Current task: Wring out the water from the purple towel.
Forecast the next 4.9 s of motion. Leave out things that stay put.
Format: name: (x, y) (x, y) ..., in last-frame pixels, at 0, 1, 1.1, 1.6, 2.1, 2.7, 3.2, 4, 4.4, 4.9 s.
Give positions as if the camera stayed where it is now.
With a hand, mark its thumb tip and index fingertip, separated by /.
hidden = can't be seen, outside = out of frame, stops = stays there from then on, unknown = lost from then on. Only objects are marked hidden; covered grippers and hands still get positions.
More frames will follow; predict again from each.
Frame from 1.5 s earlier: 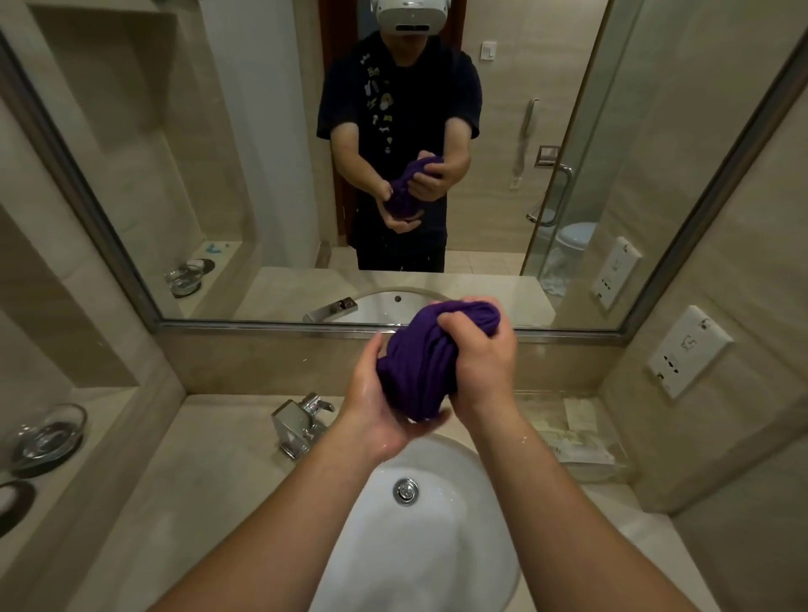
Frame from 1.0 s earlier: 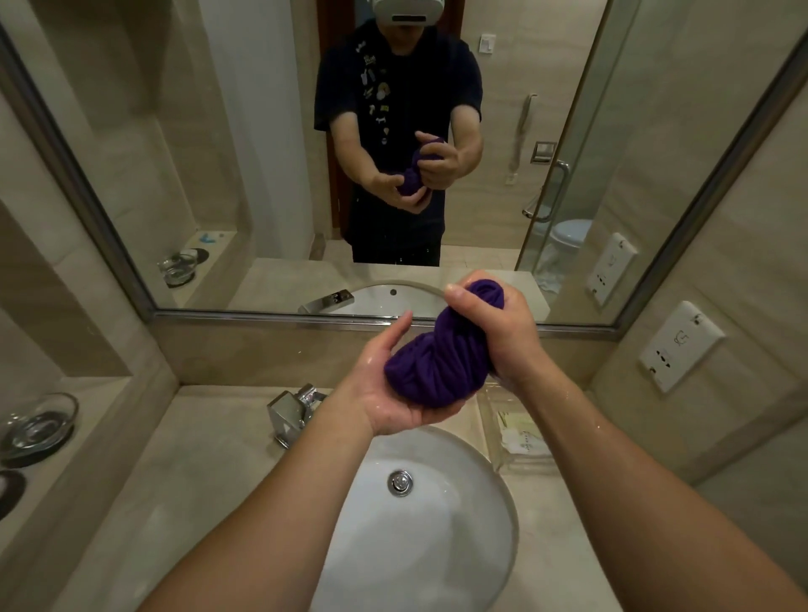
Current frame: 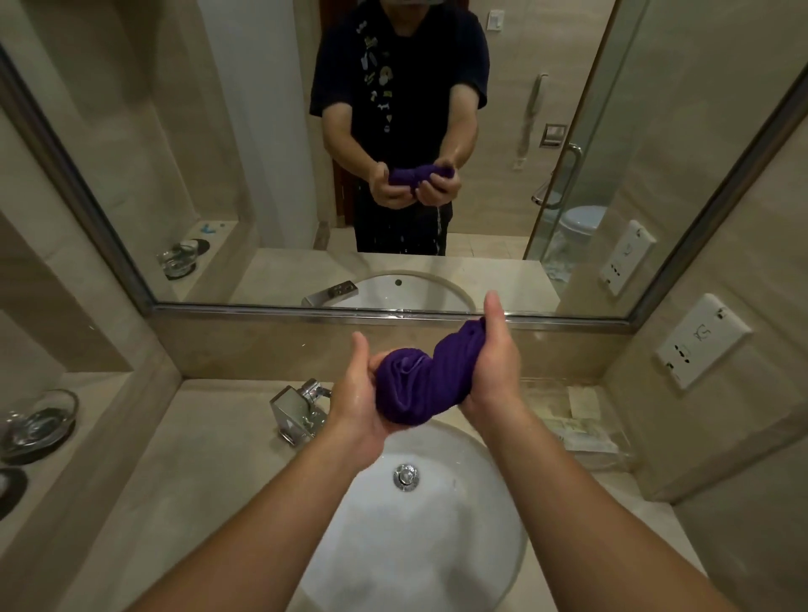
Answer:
purple towel: (432, 376) (472, 376) (467, 386) (435, 414) (433, 417) (471, 353) (464, 331) (430, 401) (419, 434) (416, 423)
left hand: (372, 334)/(420, 359) (441, 338)/(441, 376) (450, 344)/(433, 379) (448, 377)/(422, 382) (435, 378)/(414, 394) (466, 357)/(506, 384) (453, 311)/(463, 320) (432, 359)/(411, 377) (441, 387)/(414, 389) (429, 383)/(397, 390)
right hand: (481, 293)/(460, 330) (500, 324)/(485, 344) (494, 343)/(482, 356) (448, 399)/(423, 384) (448, 396)/(434, 392) (443, 236)/(442, 311) (467, 270)/(432, 249) (435, 379)/(415, 363) (419, 407)/(394, 404) (420, 403)/(392, 395)

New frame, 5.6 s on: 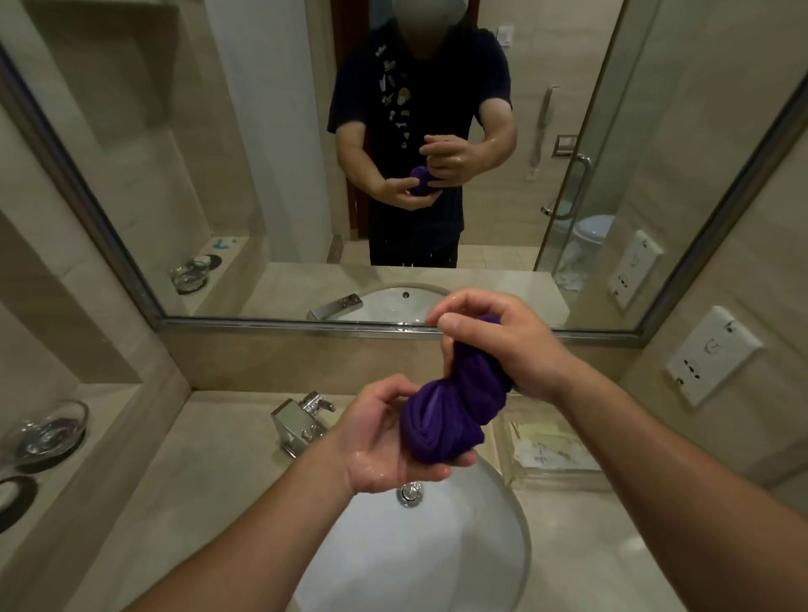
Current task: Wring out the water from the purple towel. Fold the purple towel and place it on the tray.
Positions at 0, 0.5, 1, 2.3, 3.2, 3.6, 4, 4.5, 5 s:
purple towel: (457, 397) (467, 370) (438, 400) (429, 344) (399, 283) (370, 280) (295, 302) outside outside
left hand: (450, 402)/(481, 420) (455, 323)/(495, 365) (456, 395)/(406, 390) (444, 361)/(424, 318) (397, 160)/(401, 152) outside/(333, 97) outside/(136, 57) unknown
right hand: (438, 321)/(428, 318) (426, 290)/(456, 319) (442, 382)/(440, 381) (461, 257)/(417, 290) outside (353, 83)/(350, 131) outside/(259, 3) outside outside

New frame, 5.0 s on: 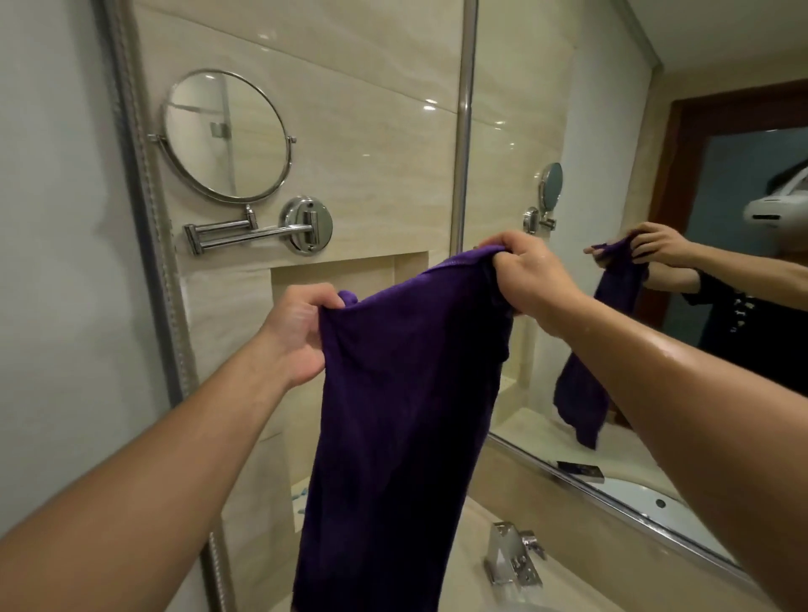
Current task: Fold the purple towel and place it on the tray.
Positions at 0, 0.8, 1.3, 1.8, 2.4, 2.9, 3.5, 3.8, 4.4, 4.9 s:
purple towel: (398, 429) (531, 536) (462, 496) (407, 553) (403, 565) (379, 393) outside outside outside outside
left hand: (344, 310)/(346, 304) (472, 454)/(454, 406) (333, 360)/(334, 393) (253, 438)/(262, 433) (252, 482)/(266, 477) (233, 277)/(243, 273) (304, 579)/(309, 580) outside outside (296, 592)/(301, 591)
right hand: (507, 256)/(475, 252) (472, 299)/(483, 321) (512, 362)/(488, 339) (514, 315)/(475, 323) (465, 397)/(460, 408) (469, 258)/(468, 259) (536, 478)/(530, 486) (548, 546)/(539, 558) (465, 515)/(458, 524) (418, 502)/(413, 510)

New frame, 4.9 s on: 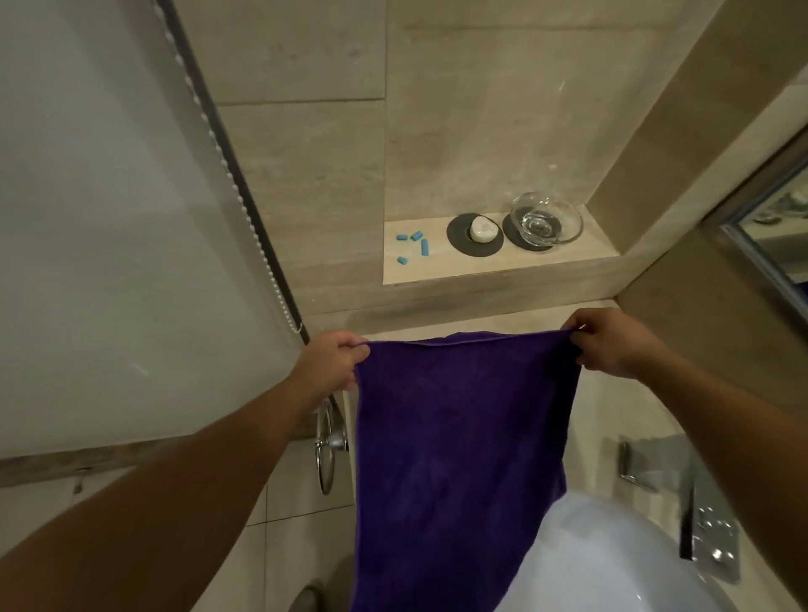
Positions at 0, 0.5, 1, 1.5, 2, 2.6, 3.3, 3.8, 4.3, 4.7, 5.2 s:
purple towel: (457, 461) (457, 441) (456, 437) (458, 431) (460, 439) (485, 430) (514, 596) (535, 365) (471, 473) (473, 467) (461, 419)
left hand: (364, 349)/(371, 352) (366, 340)/(372, 344) (387, 360)/(390, 347) (401, 342)/(398, 334) (383, 336)/(380, 330) (335, 307)/(312, 298) (277, 339)/(273, 341) (340, 250)/(331, 264) (356, 489)/(356, 496) (358, 438)/(358, 451) (366, 346)/(366, 356)
right hand: (578, 337)/(562, 343) (551, 330)/(539, 331) (516, 343)/(514, 334) (531, 339)/(538, 344) (574, 346)/(571, 354) (737, 338)/(726, 332) outside outside (639, 527)/(633, 525) (622, 472)/(618, 480) (577, 376)/(568, 381)

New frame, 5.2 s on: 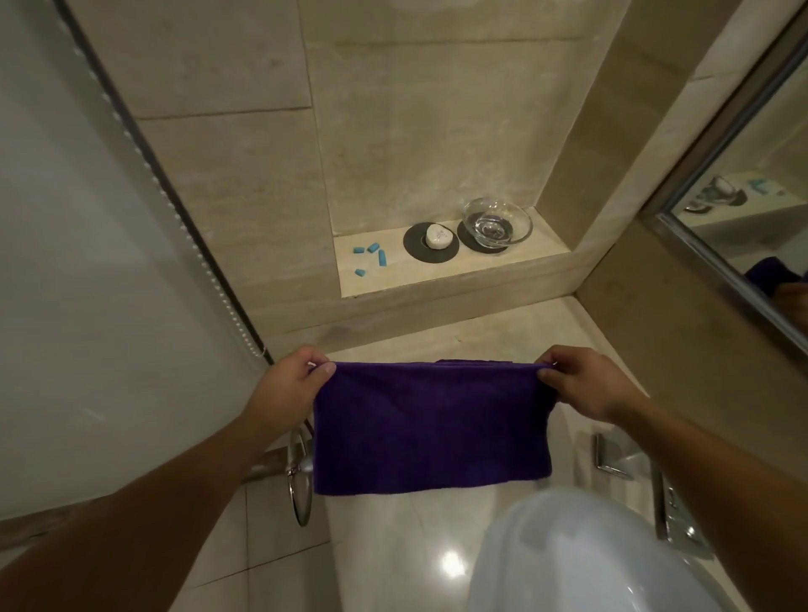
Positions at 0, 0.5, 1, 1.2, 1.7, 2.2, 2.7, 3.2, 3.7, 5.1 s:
purple towel: (432, 427) (431, 421) (430, 415) (431, 420) (430, 420) (429, 424) (443, 375) (477, 405) (446, 411) (428, 476)
left hand: (329, 362)/(330, 372) (346, 372)/(349, 370) (340, 384)/(344, 391) (343, 381)/(350, 392) (336, 362)/(346, 365) (343, 370)/(349, 361) (337, 343)/(343, 346) (345, 368)/(350, 375) (347, 372)/(350, 382) (346, 541)/(357, 518)
right hand: (542, 370)/(534, 376) (513, 372)/(510, 374) (537, 408)/(539, 414) (523, 391)/(521, 396) (508, 355)/(503, 356) (504, 375)/(496, 362) (559, 358)/(556, 352) (611, 354)/(599, 355) (512, 337)/(506, 331) (465, 581)/(492, 565)

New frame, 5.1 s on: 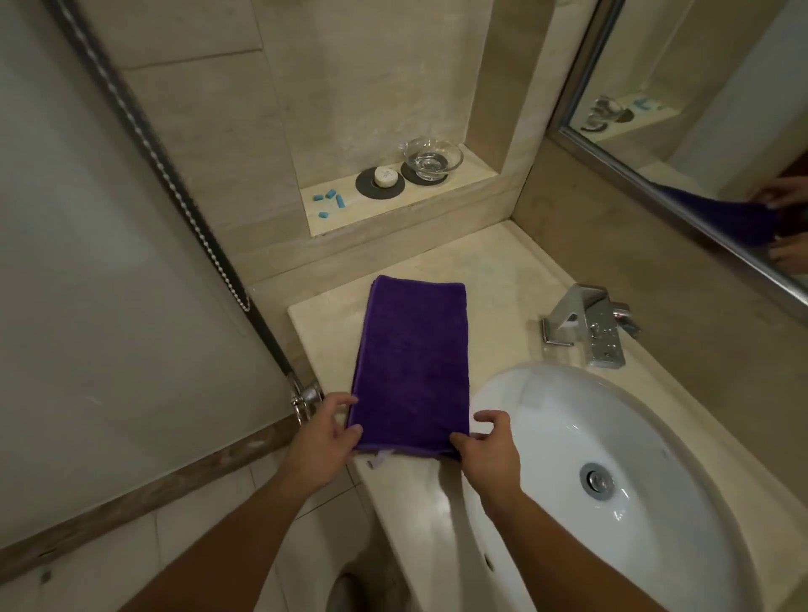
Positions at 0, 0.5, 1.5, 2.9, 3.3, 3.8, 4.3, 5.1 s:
purple towel: (413, 366) (419, 428) (421, 416) (418, 399) (416, 396) (420, 396) (418, 361) (436, 367)
left hand: (356, 430)/(361, 407) (362, 533)/(384, 503) (351, 467)/(371, 463) (361, 345)/(368, 358) (362, 342)/(363, 349) (410, 393)/(408, 364) (418, 369)/(390, 339) (461, 333)/(481, 283)
right hand: (455, 435)/(474, 420) (498, 525)/(473, 496) (499, 457)/(476, 459) (465, 348)/(461, 360) (460, 349)/(464, 346) (429, 397)/(439, 373) (433, 341)/(425, 301) (463, 343)/(469, 292)

